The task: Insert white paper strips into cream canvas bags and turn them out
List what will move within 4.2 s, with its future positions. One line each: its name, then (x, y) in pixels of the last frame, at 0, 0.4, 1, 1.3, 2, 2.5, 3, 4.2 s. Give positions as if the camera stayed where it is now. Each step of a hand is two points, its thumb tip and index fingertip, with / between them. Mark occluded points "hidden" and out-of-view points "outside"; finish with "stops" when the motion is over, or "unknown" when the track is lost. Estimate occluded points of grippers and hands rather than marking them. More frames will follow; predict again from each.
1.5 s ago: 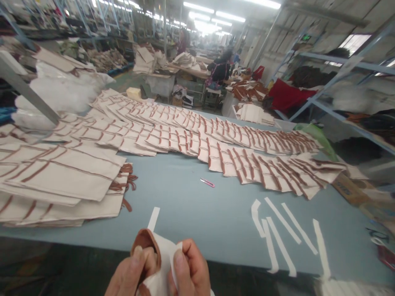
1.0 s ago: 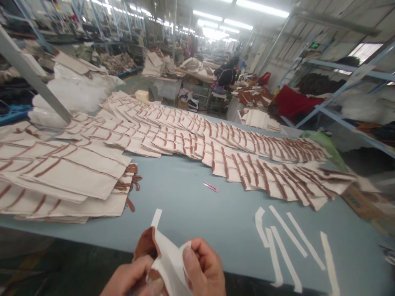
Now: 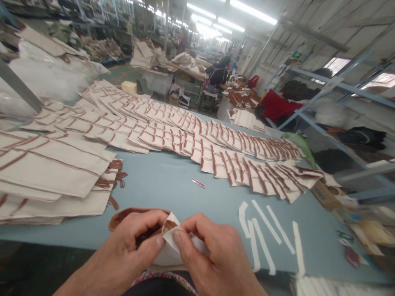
cream canvas bag with brown trim: (154, 243) (156, 235) (157, 227) (158, 228) (142, 224) (143, 227) (143, 232) (165, 251)
white paper strip: (179, 240) (178, 227) (179, 219) (180, 222) (175, 230) (172, 256) (173, 267) (193, 273)
left hand: (167, 235)/(172, 250) (165, 226)/(168, 240) (170, 218)/(169, 232) (169, 214)/(167, 233) (156, 222)/(165, 238) (148, 227)/(154, 248) (155, 240)/(156, 268) (177, 246)/(182, 257)
right hand: (176, 228)/(174, 242) (176, 220)/(177, 235) (176, 215)/(178, 228) (175, 217)/(176, 229) (175, 221)/(169, 232) (159, 234)/(174, 243) (158, 248)/(168, 247) outside

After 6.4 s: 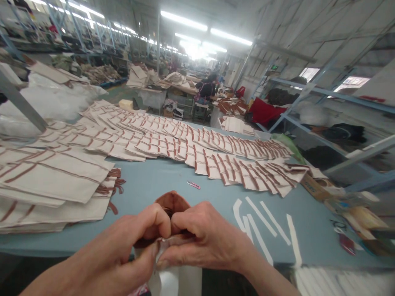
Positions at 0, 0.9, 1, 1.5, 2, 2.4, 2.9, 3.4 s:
cream canvas bag with brown trim: (174, 247) (188, 241) (188, 238) (185, 232) (181, 235) (178, 241) (183, 240) (184, 241)
white paper strip: (169, 278) (180, 263) (181, 259) (179, 250) (178, 254) (181, 263) (192, 268) (193, 260)
left hand: (149, 237)/(150, 251) (169, 226)/(178, 235) (166, 223)/(179, 231) (165, 224)/(176, 234) (162, 225)/(167, 239) (165, 233)/(165, 244) (181, 236)/(169, 256) (183, 233)/(171, 247)
right hand: (144, 270)/(185, 247) (177, 238)/(197, 238) (180, 237)/(200, 236) (185, 228)/(202, 235) (180, 229)/(182, 241) (170, 246)/(189, 248) (190, 248)/(200, 261) (186, 244)/(201, 252)

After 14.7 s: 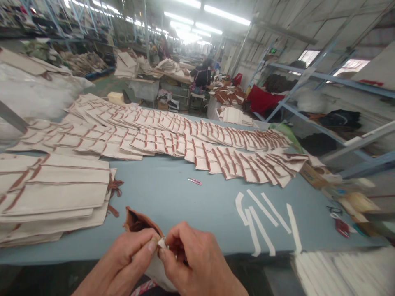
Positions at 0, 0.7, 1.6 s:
cream canvas bag with brown trim: (153, 251) (150, 263) (149, 271)
white paper strip: (162, 243) (163, 248) (166, 263)
right hand: (163, 252)/(165, 253) (163, 255)/(168, 256) (169, 274)/(175, 269)

